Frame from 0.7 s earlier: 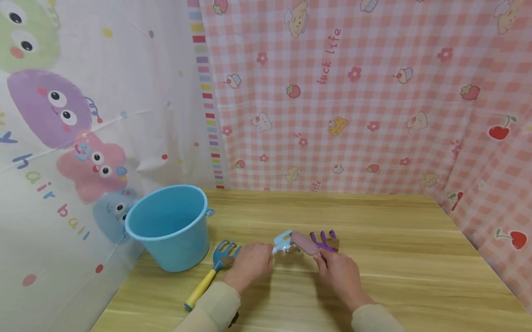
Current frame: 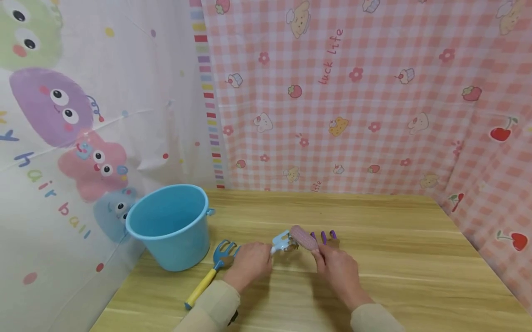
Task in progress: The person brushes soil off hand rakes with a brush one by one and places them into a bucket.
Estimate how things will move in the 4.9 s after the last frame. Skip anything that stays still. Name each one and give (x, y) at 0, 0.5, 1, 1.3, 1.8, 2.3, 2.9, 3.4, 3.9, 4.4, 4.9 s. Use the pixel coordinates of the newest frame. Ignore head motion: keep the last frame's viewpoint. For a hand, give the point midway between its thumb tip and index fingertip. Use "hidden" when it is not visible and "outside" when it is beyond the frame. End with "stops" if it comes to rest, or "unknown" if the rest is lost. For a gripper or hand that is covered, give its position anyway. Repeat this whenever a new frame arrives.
pink brush: (312, 245) (316, 246) (306, 249) (309, 248) (314, 246) (324, 246) (306, 249) (305, 246) (320, 247) (307, 248) (317, 242)
right hand: (311, 251) (315, 252) (306, 253) (311, 254) (314, 248) (321, 246) (309, 253) (308, 249) (317, 249) (307, 250) (315, 247)

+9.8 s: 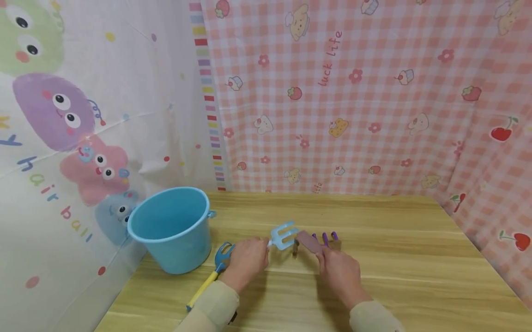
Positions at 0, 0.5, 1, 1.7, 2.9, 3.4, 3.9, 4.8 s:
light blue hand rake: (275, 241) (278, 239) (278, 242) (279, 249) (206, 192) (175, 206) (175, 215) (178, 224)
pink brush: (316, 248) (304, 250) (318, 244) (311, 248) (374, 247) (374, 248) (374, 252) (372, 253)
left hand: (264, 246) (267, 246) (266, 250) (268, 256) (203, 198) (173, 213) (171, 222) (174, 224)
right hand: (316, 252) (309, 252) (317, 245) (314, 249) (371, 250) (372, 251) (371, 254) (370, 257)

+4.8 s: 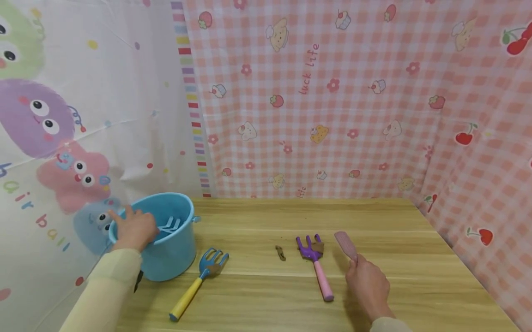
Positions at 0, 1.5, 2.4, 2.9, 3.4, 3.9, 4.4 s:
blue hand rake with yellow handle: (199, 281) (199, 281) (199, 281) (198, 280) (199, 281) (200, 278) (213, 267)
left hand: (156, 230) (169, 216) (226, 231) (209, 272) (201, 282) (200, 277) (216, 264)

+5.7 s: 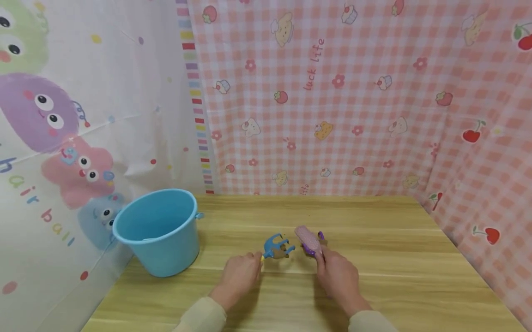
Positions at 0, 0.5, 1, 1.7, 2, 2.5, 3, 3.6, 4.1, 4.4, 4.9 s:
pink brush: (316, 247) (294, 256) (301, 251) (293, 256) (296, 253) (288, 258) (294, 255) (307, 253) (293, 255) (298, 253) (306, 252)
right hand: (314, 248) (295, 256) (301, 252) (295, 257) (298, 255) (292, 254) (295, 255) (307, 256) (295, 255) (300, 256) (304, 255)

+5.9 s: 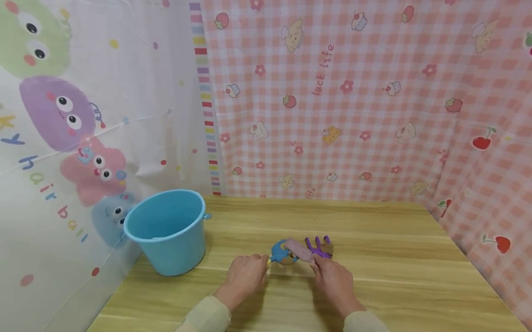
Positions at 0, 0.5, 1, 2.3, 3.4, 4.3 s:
pink brush: (308, 255) (296, 255) (301, 256) (301, 254) (310, 253) (304, 257)

